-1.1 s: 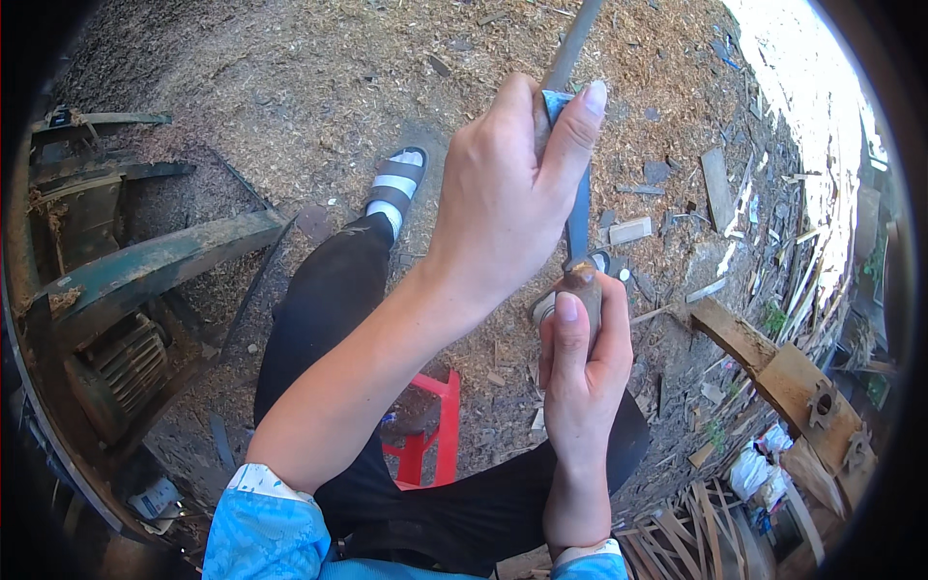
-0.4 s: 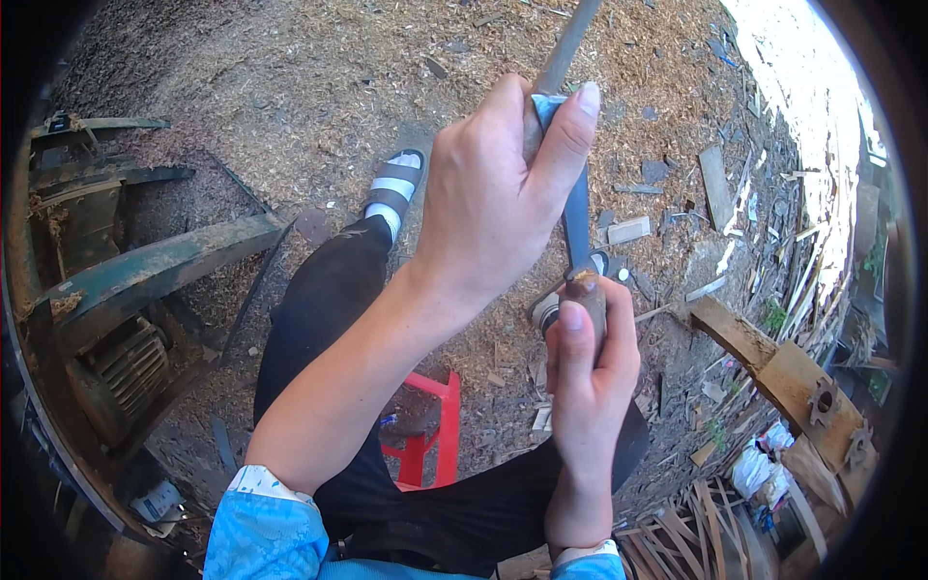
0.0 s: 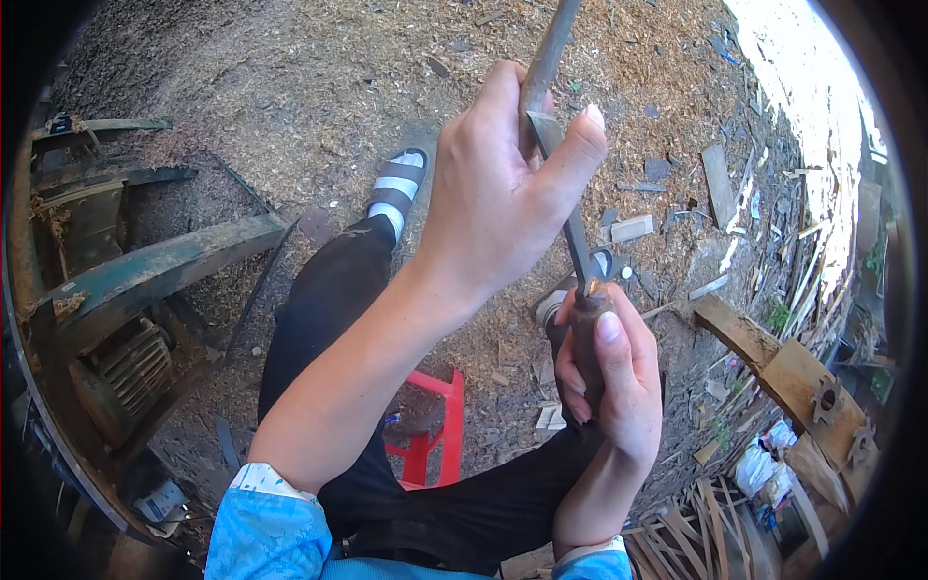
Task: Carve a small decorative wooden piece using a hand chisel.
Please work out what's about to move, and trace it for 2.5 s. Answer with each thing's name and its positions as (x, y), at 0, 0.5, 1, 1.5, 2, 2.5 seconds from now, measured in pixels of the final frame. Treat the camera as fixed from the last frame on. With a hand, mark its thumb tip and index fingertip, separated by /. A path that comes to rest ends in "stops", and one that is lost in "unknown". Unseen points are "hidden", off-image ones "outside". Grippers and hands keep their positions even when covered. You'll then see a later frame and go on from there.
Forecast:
flared flat chisel with wooden handle: (586, 280) (570, 264) (578, 269) (591, 268) (585, 267) (592, 269)
long narrow grey metal carving tool: (536, 84) (547, 79) (537, 85) (537, 86) (556, 86) (547, 87)
left hand: (604, 121)/(550, 135) (603, 107)/(561, 155) (594, 106)/(554, 143) (620, 119)/(550, 127) (599, 98)/(552, 124) (605, 107)/(552, 126)
right hand: (613, 308)/(569, 313) (560, 308)/(565, 291) (578, 303)/(563, 298) (601, 301)/(579, 292) (574, 302)/(561, 295) (599, 301)/(572, 301)

